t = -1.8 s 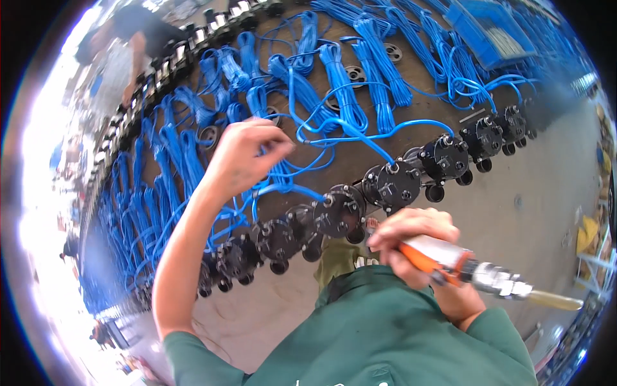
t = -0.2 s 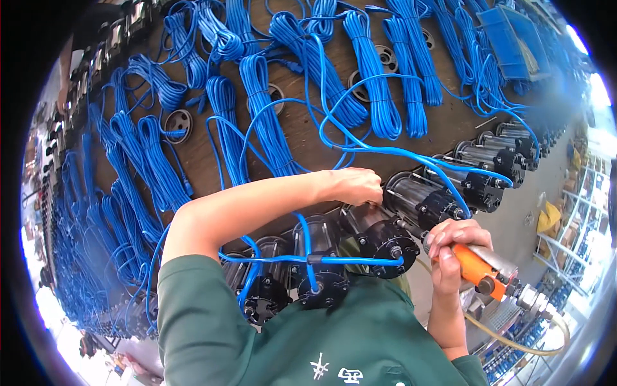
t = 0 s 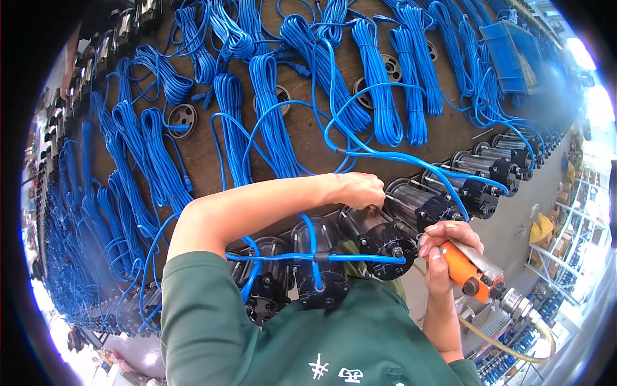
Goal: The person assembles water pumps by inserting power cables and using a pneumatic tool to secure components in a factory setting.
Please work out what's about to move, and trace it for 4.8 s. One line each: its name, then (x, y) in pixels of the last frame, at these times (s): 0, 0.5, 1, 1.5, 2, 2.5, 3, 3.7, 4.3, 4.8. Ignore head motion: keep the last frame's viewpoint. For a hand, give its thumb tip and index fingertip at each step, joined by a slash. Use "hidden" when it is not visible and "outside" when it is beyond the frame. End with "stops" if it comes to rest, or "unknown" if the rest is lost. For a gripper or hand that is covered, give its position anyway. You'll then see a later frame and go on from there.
orange pneumatic screwdriver: (466, 267) (492, 314) (421, 311) (418, 286) (511, 300) (493, 294) (488, 296) (465, 294) (450, 302) (435, 323)
left hand: (367, 209)/(371, 210) (339, 214)/(345, 210) (338, 217)/(339, 212) (332, 200)/(329, 193) (386, 265)/(392, 258) (378, 222)/(382, 220) (383, 220)/(385, 219) (380, 220)/(383, 217) (388, 229)/(343, 232) (390, 230)/(352, 219)
right hand: (437, 250)/(451, 224) (465, 297)/(492, 272) (386, 287)/(388, 280) (379, 271)/(372, 256) (486, 297)/(498, 283) (473, 288)/(474, 279) (469, 292)/(470, 278) (435, 292)/(433, 286) (421, 306)/(406, 297) (400, 317)/(383, 303)

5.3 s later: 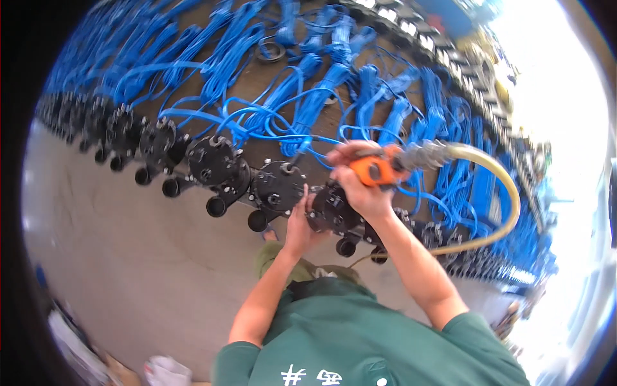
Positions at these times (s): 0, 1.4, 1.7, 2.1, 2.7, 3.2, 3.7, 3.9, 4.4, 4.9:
orange pneumatic screwdriver: (376, 169) (407, 228) (394, 228) (454, 285) (469, 241) (448, 229) (477, 232) (436, 221) (469, 236) (473, 257)
left hand: (327, 232)/(304, 189) (333, 229)/(332, 223) (328, 229)/(326, 228) (349, 179)/(346, 174) (354, 209)/(361, 218) (349, 206)/(356, 212) (332, 210)/(338, 209) (332, 210)/(340, 210) (348, 160)/(344, 150) (360, 233)/(366, 234)
right hand: (337, 165)/(339, 144) (384, 234)/(385, 218) (379, 237)/(383, 233) (433, 265)/(446, 254) (446, 226)/(460, 221) (429, 213)/(436, 207) (447, 221)/(465, 212) (412, 205)/(421, 194) (439, 225)/(452, 200) (456, 253)/(464, 227)

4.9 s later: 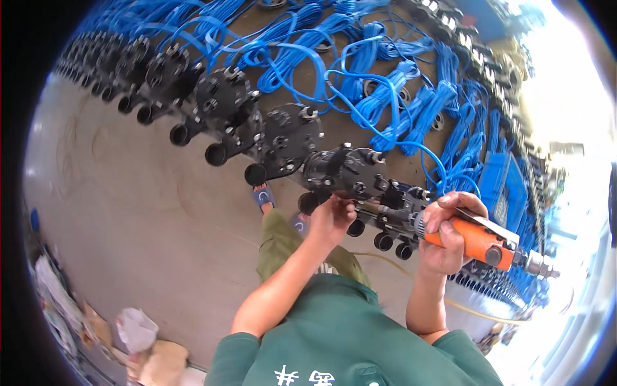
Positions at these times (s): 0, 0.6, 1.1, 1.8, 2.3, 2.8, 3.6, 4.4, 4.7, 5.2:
orange pneumatic screwdriver: (474, 239) (445, 229) (428, 215) (424, 166) (439, 137) (424, 149) (427, 214) (500, 270) (498, 248) (469, 226)
left hand: (337, 195)/(343, 197) (339, 194)/(344, 193) (344, 202)/(309, 176) (344, 198)/(317, 159) (338, 198)/(308, 162) (339, 211)/(339, 199) (343, 205)/(340, 202) (381, 179)/(388, 187) (365, 186)/(373, 198) (359, 178)/(364, 182)
right hand: (449, 228)/(466, 191) (419, 213)/(435, 182) (393, 203)/(401, 174) (381, 154)/(388, 113) (397, 122)/(409, 92) (398, 147)/(413, 129) (406, 219)/(408, 205) (485, 252)/(497, 245) (478, 227)/(491, 222) (454, 202)/(463, 195)

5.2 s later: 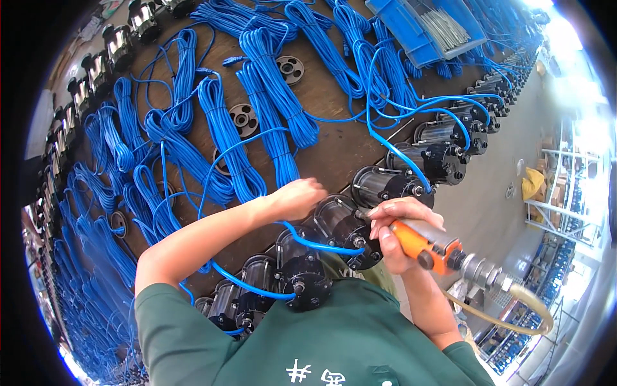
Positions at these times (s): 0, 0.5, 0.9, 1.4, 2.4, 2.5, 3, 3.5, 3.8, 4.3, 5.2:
orange pneumatic screwdriver: (422, 245) (461, 340) (374, 301) (492, 286) (447, 265) (440, 264) (398, 292) (357, 246) (451, 218) (447, 220) (534, 185)
left hand: (314, 211)/(321, 205) (315, 227)/(317, 222) (316, 225)/(317, 219) (353, 292)/(349, 305) (357, 211)/(360, 207) (358, 218)/(362, 214) (366, 213)/(319, 228) (364, 215)/(323, 230) (365, 235)/(343, 242) (367, 206)/(363, 205) (368, 226)/(356, 229)
right hand: (387, 230)/(390, 208) (421, 319)/(440, 304) (342, 278)/(333, 272) (446, 285)/(451, 264) (416, 264)/(408, 259) (410, 265)/(402, 263) (372, 300)/(353, 296) (324, 264)/(309, 260) (396, 254)/(388, 248) (421, 248)/(419, 243) (510, 196)/(521, 175)

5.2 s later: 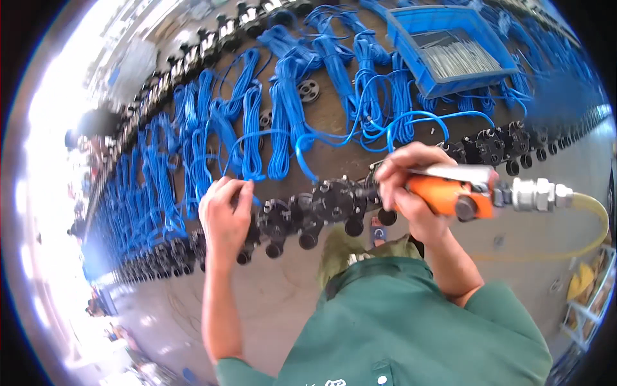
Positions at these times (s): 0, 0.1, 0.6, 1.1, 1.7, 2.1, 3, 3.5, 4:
orange pneumatic screwdriver: (448, 194) (462, 203) (409, 204) (361, 185) (353, 180) (292, 205) (419, 202) (387, 213) (385, 213)
left hand: (264, 191)/(261, 194) (279, 178)/(278, 174) (343, 188)/(351, 191) (346, 192)/(353, 192) (327, 200)/(333, 197) (326, 203)/(335, 197) (357, 237)/(368, 235) (370, 206)/(374, 202) (368, 207)/(374, 205)
right hand: (390, 198)/(387, 162) (414, 197)/(420, 165) (381, 196)/(398, 173) (343, 171)/(350, 158) (339, 172)/(353, 149) (288, 191)/(284, 176) (385, 206)/(385, 172) (369, 217)/(357, 184) (366, 217)/(348, 188)

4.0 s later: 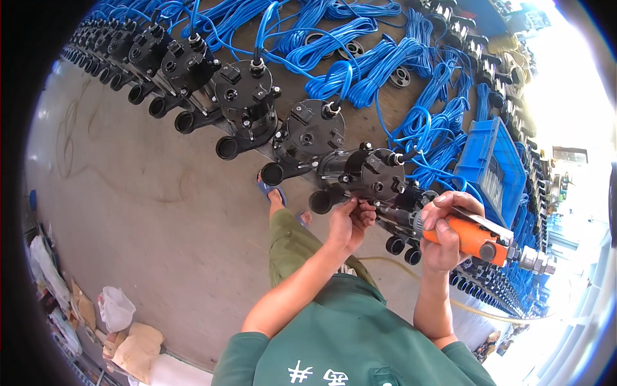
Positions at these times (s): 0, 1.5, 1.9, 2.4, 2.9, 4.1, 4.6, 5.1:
orange pneumatic screwdriver: (470, 238) (418, 129) (428, 130) (447, 165) (470, 223) (503, 285) (504, 258) (480, 243)
left hand: (353, 199)/(360, 203) (349, 200)/(332, 158) (347, 196)/(326, 158) (357, 213)/(354, 209) (358, 204)/(359, 197) (400, 173)/(404, 176) (381, 193)/(384, 202) (377, 181)/(382, 190)
right hand: (442, 224)/(459, 192) (380, 120)/(389, 91) (401, 122)/(413, 90) (422, 157)/(432, 141) (444, 212)/(454, 184) (490, 264)/(502, 259) (487, 237)/(498, 235) (468, 219)/(474, 218)

